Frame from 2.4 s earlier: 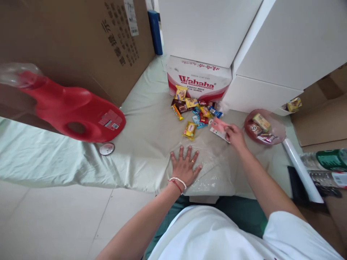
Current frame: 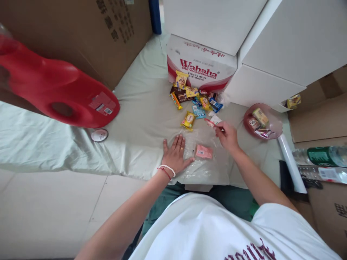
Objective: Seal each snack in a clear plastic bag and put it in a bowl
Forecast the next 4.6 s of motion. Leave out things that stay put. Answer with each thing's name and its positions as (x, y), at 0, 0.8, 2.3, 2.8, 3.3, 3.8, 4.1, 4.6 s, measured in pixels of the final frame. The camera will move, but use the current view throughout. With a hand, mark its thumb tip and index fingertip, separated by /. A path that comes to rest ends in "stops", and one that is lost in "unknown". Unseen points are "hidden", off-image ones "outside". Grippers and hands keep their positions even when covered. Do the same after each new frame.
red snack packet: (210, 123) (202, 145) (199, 149) stops
clear plastic bag: (201, 159) (201, 159) (201, 159) (201, 159) (201, 160) (199, 150) stops
left hand: (193, 157)/(185, 138) (193, 155)/(185, 138) (190, 152)/(187, 139) (185, 159)/(185, 146) (184, 181)/(186, 166) (182, 148)/(182, 149) (181, 148)/(181, 149) (188, 146)/(180, 136)
right hand: (214, 127)/(211, 128) (201, 151)/(199, 141) (200, 156)/(196, 146) (205, 162)/(200, 149) (221, 173)/(216, 171) (218, 149)/(216, 150) (217, 147)/(209, 138) (200, 132)/(200, 134)

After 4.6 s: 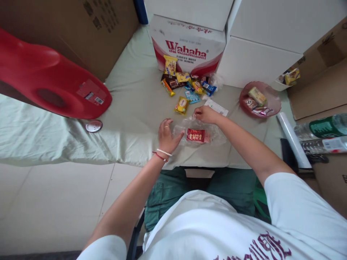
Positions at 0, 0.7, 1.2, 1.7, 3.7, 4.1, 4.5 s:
pink snack packet: (207, 136) (206, 136) (206, 136) (205, 134) hidden (272, 101) (272, 101)
red snack packet: (196, 135) (192, 133) (203, 133) (199, 131) hidden hidden hidden
clear plastic bag: (197, 134) (198, 135) (204, 134) (203, 134) hidden (272, 100) (272, 100)
left hand: (182, 130)/(174, 121) (178, 127)/(179, 127) (200, 140)/(204, 132) (201, 141)/(203, 132) (168, 143)/(168, 139) stops
right hand: (195, 116)/(195, 119) (192, 140)/(186, 140) (212, 135)/(210, 135) (210, 128)/(210, 129) (262, 80)/(259, 82) (206, 94)/(204, 96) (228, 111)/(232, 113)

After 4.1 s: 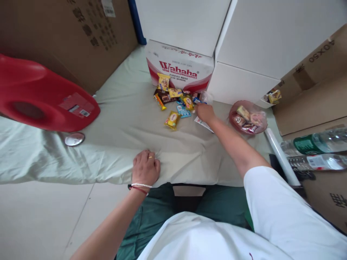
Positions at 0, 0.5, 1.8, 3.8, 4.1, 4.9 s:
clear plastic bag: hidden (214, 129) (192, 165) (188, 155) (187, 155) (196, 157)
left hand: (155, 159)/(156, 155) (154, 160)/(155, 155) (185, 166)/(178, 164) (171, 139)/(170, 142) (183, 146)/(172, 136) (185, 159)/(194, 156)
right hand: (197, 110)/(195, 112) (217, 127)/(221, 130) (204, 167)/(205, 159) (206, 146)/(204, 149) (202, 147)/(201, 150) (214, 149)/(210, 150)

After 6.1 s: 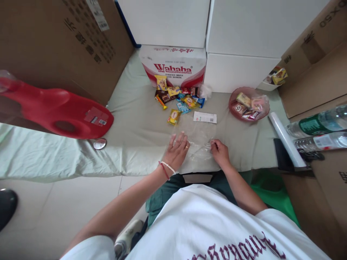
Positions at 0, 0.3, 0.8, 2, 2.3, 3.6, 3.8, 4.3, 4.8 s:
clear plastic bag: (198, 146) (199, 147) (190, 150) (190, 150) (190, 150) (188, 151) (188, 150) (188, 142) (190, 141)
yellow-orange snack packet: (189, 102) (189, 102) (189, 102) (190, 135) (186, 140) (189, 145) stops
left hand: (183, 148)/(189, 143) (187, 145)/(186, 134) (186, 147)/(183, 134) (180, 145)/(175, 132) (177, 145)/(175, 133) (161, 148)/(168, 139) (166, 160)/(178, 150) (165, 137)/(165, 142) (184, 158)/(191, 147)
right hand: (212, 143)/(209, 143) (215, 144)/(212, 143) (200, 148)/(196, 140) (195, 133)/(193, 131) (189, 145)/(185, 134) (200, 156)/(197, 157) (199, 146)/(197, 147) (205, 137)/(203, 140) (191, 129)/(190, 120)

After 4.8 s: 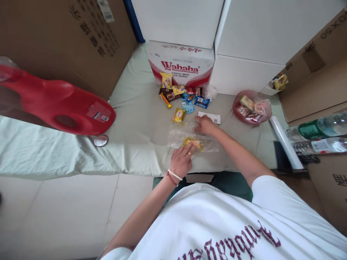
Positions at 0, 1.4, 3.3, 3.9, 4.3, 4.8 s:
clear plastic bag: (194, 141) (198, 142) (243, 112) stops
yellow-orange snack packet: (194, 144) (193, 140) (242, 112) stops
clear plastic bag: hidden hidden hidden (214, 85) (213, 135) (205, 149)
left hand: (188, 157)/(195, 147) (194, 153)/(197, 140) (169, 152)/(171, 153) (170, 153)/(171, 158) (185, 149)/(188, 152) (209, 158)/(202, 153)
right hand: (194, 129)/(193, 120) (209, 144)/(209, 140) (239, 99)/(239, 97) (220, 85)/(219, 88) (212, 142)/(213, 139) (211, 152)/(212, 153)

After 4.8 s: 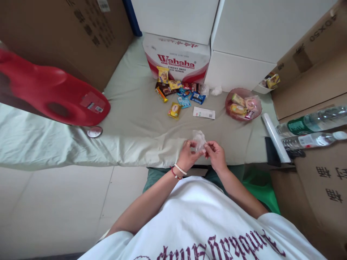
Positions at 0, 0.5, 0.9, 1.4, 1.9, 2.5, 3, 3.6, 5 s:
clear plastic bag: (198, 142) (187, 140) (189, 140) (188, 136) (190, 149) (189, 144) (192, 130) (191, 141) (193, 140)
left hand: (203, 150)/(195, 146) (180, 138)/(177, 136) (182, 141)/(179, 140) (174, 135)/(170, 135) (184, 142)/(180, 142) (183, 138)/(179, 131) (192, 134)/(190, 135) (184, 131)/(177, 133) (191, 144)/(195, 139)
right hand: (204, 144)/(205, 146) (205, 148)/(206, 151) (199, 140)/(202, 138) (215, 149)/(219, 149) (195, 144)/(193, 139) (199, 142)/(200, 143) (191, 146)/(185, 143) (196, 136)/(196, 138) (207, 132)/(205, 133)

